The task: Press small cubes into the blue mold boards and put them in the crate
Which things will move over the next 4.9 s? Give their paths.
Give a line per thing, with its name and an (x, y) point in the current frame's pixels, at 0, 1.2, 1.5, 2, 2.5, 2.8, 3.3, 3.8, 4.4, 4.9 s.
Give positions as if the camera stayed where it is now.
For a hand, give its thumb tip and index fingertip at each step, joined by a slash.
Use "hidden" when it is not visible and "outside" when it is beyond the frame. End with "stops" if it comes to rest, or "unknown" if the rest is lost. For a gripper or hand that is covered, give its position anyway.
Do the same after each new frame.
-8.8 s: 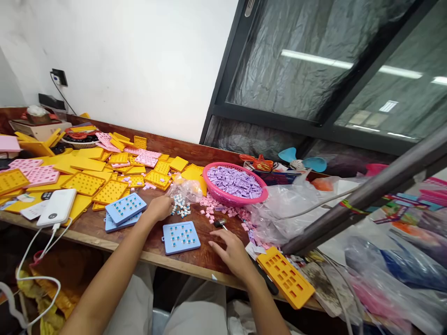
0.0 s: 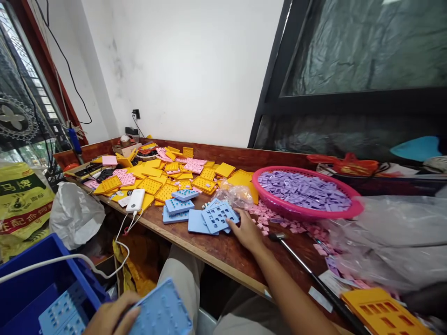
blue cover board with square holes: hidden (260, 236) (263, 254) (237, 248) (234, 245) (231, 245) (228, 244) (222, 242) (231, 242) (227, 249)
blue base board with pegs: (161, 312) (223, 240) (235, 249) (225, 246) hidden hidden hidden (223, 248) hidden hidden
left hand: (143, 317)/(145, 318) (216, 239)/(214, 227) (241, 278)/(237, 271) (226, 251)/(217, 230) (221, 247)/(220, 244) (221, 247)/(218, 243) (220, 243)/(216, 238) (216, 250)/(221, 244) (220, 237)/(223, 233) (224, 245)/(222, 230)
right hand: (228, 219)/(233, 210) (256, 238)/(264, 221) (259, 260)/(268, 240) (234, 258)/(245, 241) (232, 258)/(241, 242) (229, 258)/(239, 240) (227, 257)/(233, 236) (230, 246)/(227, 235) (240, 245)/(242, 228) (327, 290)/(332, 295)

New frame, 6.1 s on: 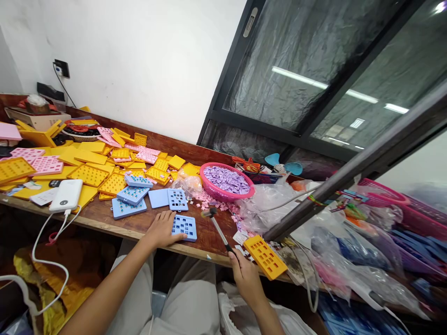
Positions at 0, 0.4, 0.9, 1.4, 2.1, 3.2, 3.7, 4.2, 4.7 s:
small hammer with black handle: (225, 241) (221, 248) (213, 254) (219, 253) (207, 253) (203, 230) (215, 223) (235, 244) (234, 235)
left hand: (185, 234)/(178, 213) (184, 231)/(176, 212) (173, 219)/(173, 212) (178, 221)/(173, 216) (184, 221)/(179, 220) (194, 252)/(193, 236) (187, 240)/(184, 234) (171, 230)/(180, 215) (166, 238)/(175, 215)
right hand: (230, 253)/(225, 254) (229, 262)/(223, 260) (221, 268)/(214, 262) (224, 268)/(217, 261) (218, 269)/(213, 264) (210, 237)/(208, 239) (219, 230)/(216, 233) (242, 254)/(246, 253) (223, 240)/(223, 236)

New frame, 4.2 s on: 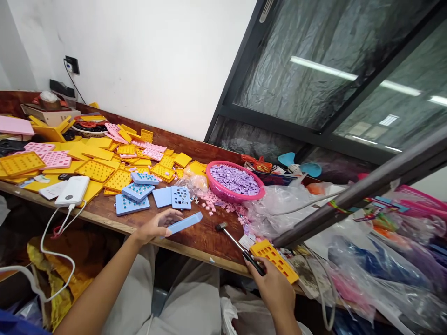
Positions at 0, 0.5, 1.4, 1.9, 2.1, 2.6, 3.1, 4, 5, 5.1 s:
blue cover board with square holes: (185, 221) (179, 223) (180, 220) (160, 219) (160, 219) (160, 219) (160, 219) (160, 219) (144, 212) (147, 216)
blue cover board with square holes: (181, 197) (181, 197) (181, 197) (181, 197) (182, 196) (185, 191) (228, 219) (214, 233) (187, 223) (187, 223)
blue base board with pegs: (162, 196) (162, 196) (162, 196) (162, 196) (167, 195) (169, 180) (189, 224) (195, 227) hidden hidden
small hammer with black handle: (241, 248) (240, 240) (242, 238) (242, 242) stops
left hand: (172, 232)/(182, 215) (166, 240)/(178, 215) (178, 234)/(178, 213) (156, 220)/(156, 213) (166, 203)/(167, 191) (170, 186)/(164, 182) (181, 217)/(195, 218) (191, 235)/(188, 235) (173, 238)/(176, 209) (179, 236)/(181, 208)
right hand: (248, 260)/(253, 259) (228, 245)/(228, 240) (235, 235)/(238, 235) (197, 222)/(196, 219) (190, 209)/(184, 205) (195, 199)/(192, 196) (239, 215)/(240, 214) (220, 251)/(213, 220) (188, 239)/(186, 211) (188, 239)/(186, 212)

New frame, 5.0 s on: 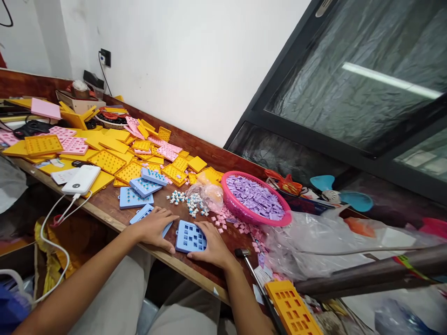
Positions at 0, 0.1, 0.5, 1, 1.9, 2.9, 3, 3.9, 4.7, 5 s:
blue cover board with square holes: (191, 237) (191, 238) (193, 239) (201, 252) (203, 251) (198, 240) (199, 240) (203, 247) (201, 246) (200, 251)
small hammer with black handle: (260, 284) (260, 284) (260, 284) (257, 285) (249, 275) (247, 268) (246, 268) (245, 292) (226, 295) (233, 278)
left hand: (173, 255)/(182, 219) (179, 254)/(187, 219) (187, 256)/(191, 228) (189, 263)/(196, 237) (207, 261)/(203, 234) (203, 246)/(197, 224) (203, 248)/(197, 224) (194, 242)/(201, 233) (196, 238)/(194, 231) (184, 245)/(191, 243)
right hand: (189, 258)/(193, 224) (189, 258)/(192, 224) (191, 260)/(195, 224) (245, 272)/(253, 272) (251, 279)/(248, 282) (248, 280)/(249, 286) (250, 282)/(252, 289) (252, 309)/(252, 315) (235, 312)/(237, 317) (235, 289)/(238, 301)

